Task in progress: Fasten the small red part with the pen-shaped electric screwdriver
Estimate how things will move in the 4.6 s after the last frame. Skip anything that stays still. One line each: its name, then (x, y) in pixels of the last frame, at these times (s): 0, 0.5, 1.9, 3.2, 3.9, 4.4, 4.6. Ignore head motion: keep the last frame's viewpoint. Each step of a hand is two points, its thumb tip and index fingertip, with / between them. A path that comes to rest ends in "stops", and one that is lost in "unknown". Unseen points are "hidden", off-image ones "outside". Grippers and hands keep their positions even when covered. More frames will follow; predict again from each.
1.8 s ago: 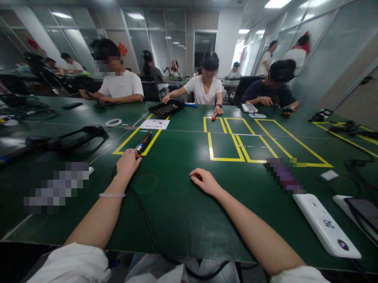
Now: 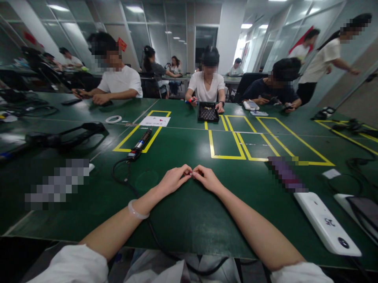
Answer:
pen-shaped electric screwdriver: (140, 145) (140, 145) (154, 149) (189, 158) (162, 146) (132, 142) (130, 143)
small red part: (191, 172) (191, 172) (189, 174) (188, 173) (154, 161) (134, 153) (127, 151)
left hand: (191, 177)/(192, 173) (191, 176)/(191, 173) (159, 162)/(153, 155) (189, 175)/(188, 162) (162, 159)/(159, 150) (133, 153)/(127, 146) (130, 153)/(124, 147)

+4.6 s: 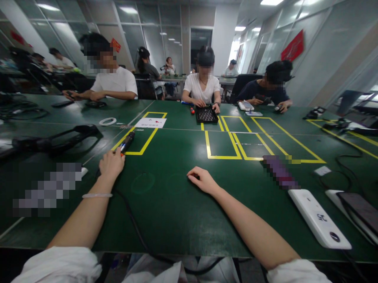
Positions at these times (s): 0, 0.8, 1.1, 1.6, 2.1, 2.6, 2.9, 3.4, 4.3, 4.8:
pen-shaped electric screwdriver: (125, 145) (125, 148) (125, 148) (125, 148) (125, 148) (125, 148) (125, 148) (125, 148) (130, 146) (156, 150)
small red part: (122, 153) hidden hidden (189, 175) (188, 173) (188, 172) (189, 174) (188, 173) (186, 176) (185, 175)
left hand: (126, 155)/(120, 149) (189, 179)/(192, 165) (189, 183)/(193, 167) (190, 178)/(190, 175) (189, 176)/(190, 170) (188, 176)/(189, 174) (188, 176)/(189, 174) (185, 172)/(185, 170) (136, 159)/(128, 154) (160, 165)/(154, 157)

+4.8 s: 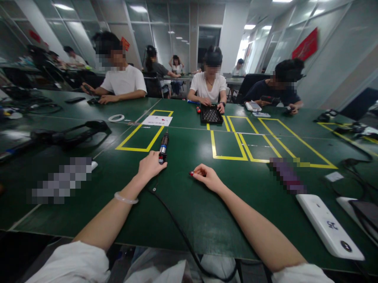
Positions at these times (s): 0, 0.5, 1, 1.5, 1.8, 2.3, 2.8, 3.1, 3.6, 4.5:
pen-shaped electric screwdriver: (164, 148) (192, 161) (195, 162) (196, 162) (197, 161) (179, 148) (141, 142) stops
small red part: (191, 174) (192, 174) (192, 175) (192, 175) (190, 173) (171, 160) (148, 156) (135, 153) (149, 148) (191, 175)
left hand: (166, 162)/(160, 154) (188, 178)/(188, 165) (190, 181)/(191, 166) (193, 180)/(192, 166) (193, 177)/(192, 165) (174, 164)/(171, 153) (137, 154)/(133, 148) (137, 156)/(134, 149) (151, 152)/(151, 151) (191, 177)/(195, 167)

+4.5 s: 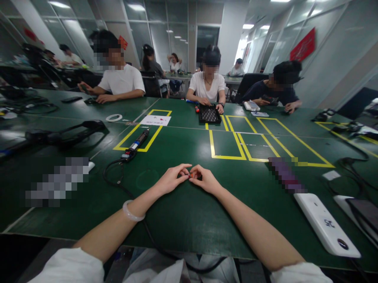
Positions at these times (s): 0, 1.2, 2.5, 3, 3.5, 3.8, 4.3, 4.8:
pen-shaped electric screwdriver: (136, 145) (136, 145) (179, 154) (191, 163) (192, 162) (192, 162) (184, 152) (144, 141)
small red part: (190, 175) (190, 173) (190, 173) (192, 175) (190, 176) (188, 174) (176, 166) (138, 152)
left hand: (189, 177)/(193, 167) (149, 152)/(141, 141) (179, 171)/(175, 161) (188, 181)/(189, 168) (189, 180)/(189, 166) (192, 178)/(189, 165) (179, 169)/(177, 157) (143, 154)/(137, 148)

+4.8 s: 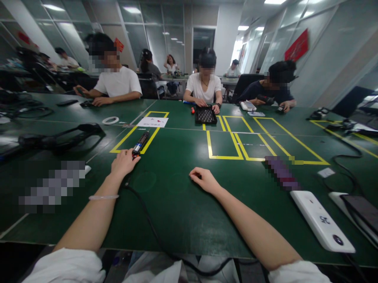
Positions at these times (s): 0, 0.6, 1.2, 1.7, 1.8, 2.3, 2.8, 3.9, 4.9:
pen-shaped electric screwdriver: (141, 144) (136, 145) (133, 147) (133, 147) (133, 147) (133, 147) (133, 147) (135, 145) (182, 158)
small red part: (135, 155) (131, 155) (172, 161) (186, 177) stops
left hand: (140, 156)/(134, 151) (135, 157)/(130, 155) (171, 163)/(173, 162) (186, 180)/(188, 176) (187, 180)/(187, 177) (187, 180)/(189, 175) (187, 178)/(188, 175) (136, 159)/(130, 153) (179, 176)/(179, 163)

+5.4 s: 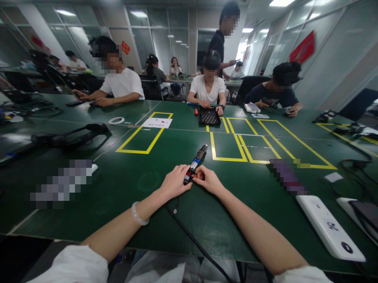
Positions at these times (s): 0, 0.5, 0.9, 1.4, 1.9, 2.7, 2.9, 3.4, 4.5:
pen-shaped electric screwdriver: (195, 164) (196, 164) (197, 162) (163, 148) (135, 143) stops
small red part: (194, 176) (193, 177) (190, 175) (155, 160) (130, 156) (142, 149) (175, 158) (192, 175) (193, 175)
left hand: (190, 183)/(192, 168) (194, 180)/(193, 167) (192, 178)/(192, 165) (161, 161)/(156, 153) (136, 156)/(128, 150) (143, 151)/(142, 149) (174, 160)/(175, 159) (193, 178)/(193, 172) (193, 178)/(192, 177)

